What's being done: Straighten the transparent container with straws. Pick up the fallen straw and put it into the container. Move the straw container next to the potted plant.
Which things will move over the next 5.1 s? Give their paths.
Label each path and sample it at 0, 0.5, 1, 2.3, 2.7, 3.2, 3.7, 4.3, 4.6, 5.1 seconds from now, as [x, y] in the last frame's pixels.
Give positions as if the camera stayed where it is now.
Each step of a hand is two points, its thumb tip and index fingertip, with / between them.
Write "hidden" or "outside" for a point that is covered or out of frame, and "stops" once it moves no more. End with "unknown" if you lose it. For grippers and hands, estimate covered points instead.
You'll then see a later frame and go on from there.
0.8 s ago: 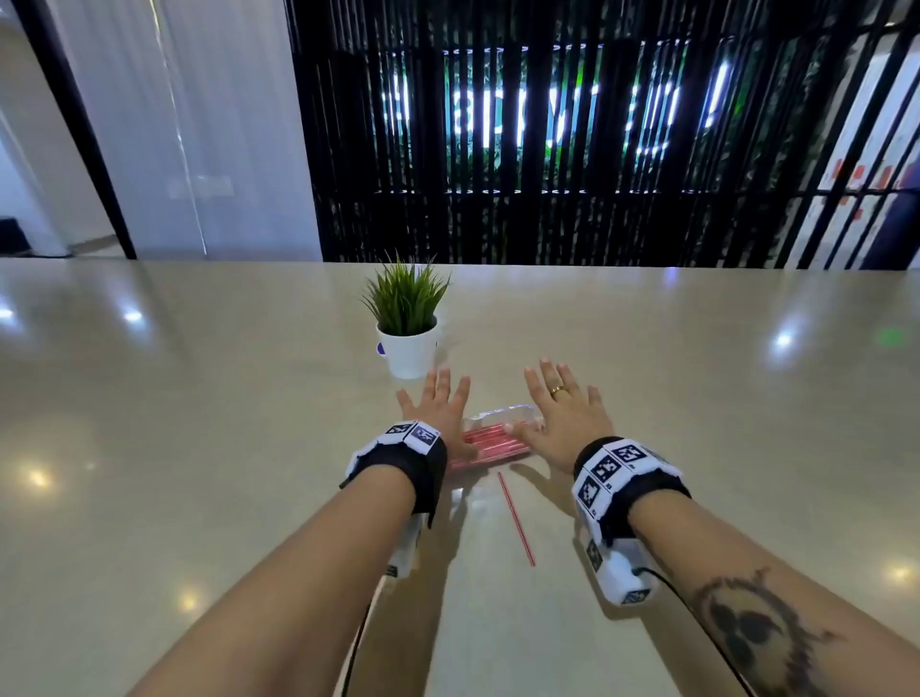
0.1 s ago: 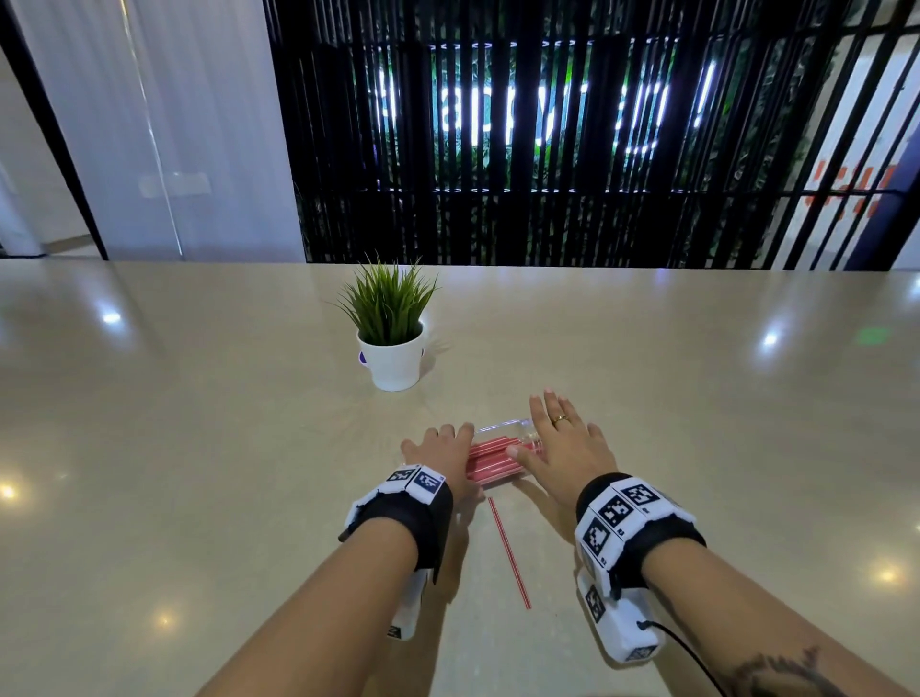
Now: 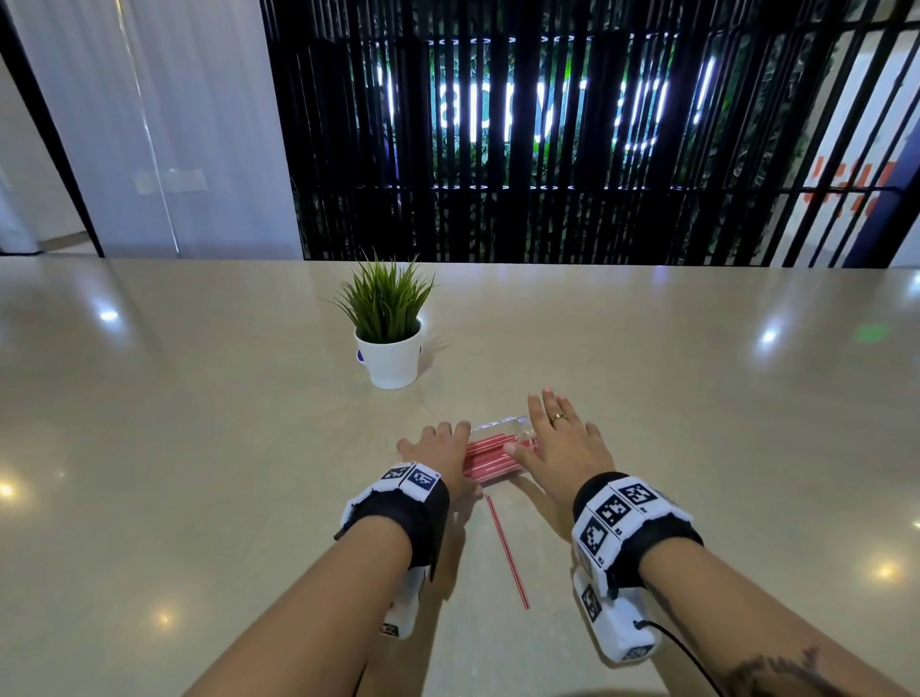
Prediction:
transparent container with red straws: [490, 453] [462, 398] [448, 414] [470, 414] [467, 412] [455, 395] [455, 393] [449, 330] [447, 333] [454, 342]
single red straw: [506, 550] [506, 550] [480, 532] [492, 314] hidden hidden hidden hidden hidden hidden
left hand: [479, 485]/[467, 426] [487, 395]/[441, 371] [473, 412]/[431, 389] [494, 424]/[454, 389] [492, 418]/[450, 386] [479, 394]/[440, 379] [465, 401]/[439, 371] [465, 345]/[443, 323] [456, 345]/[439, 322] [450, 362]/[438, 337]
right hand: [508, 442]/[531, 391] [518, 448]/[530, 454] [500, 527]/[497, 518] [490, 312]/[495, 313] [508, 313]/[507, 303] [431, 471]/[461, 377] [434, 440]/[463, 377] [449, 369]/[469, 333] [449, 366]/[476, 319] [457, 381]/[466, 353]

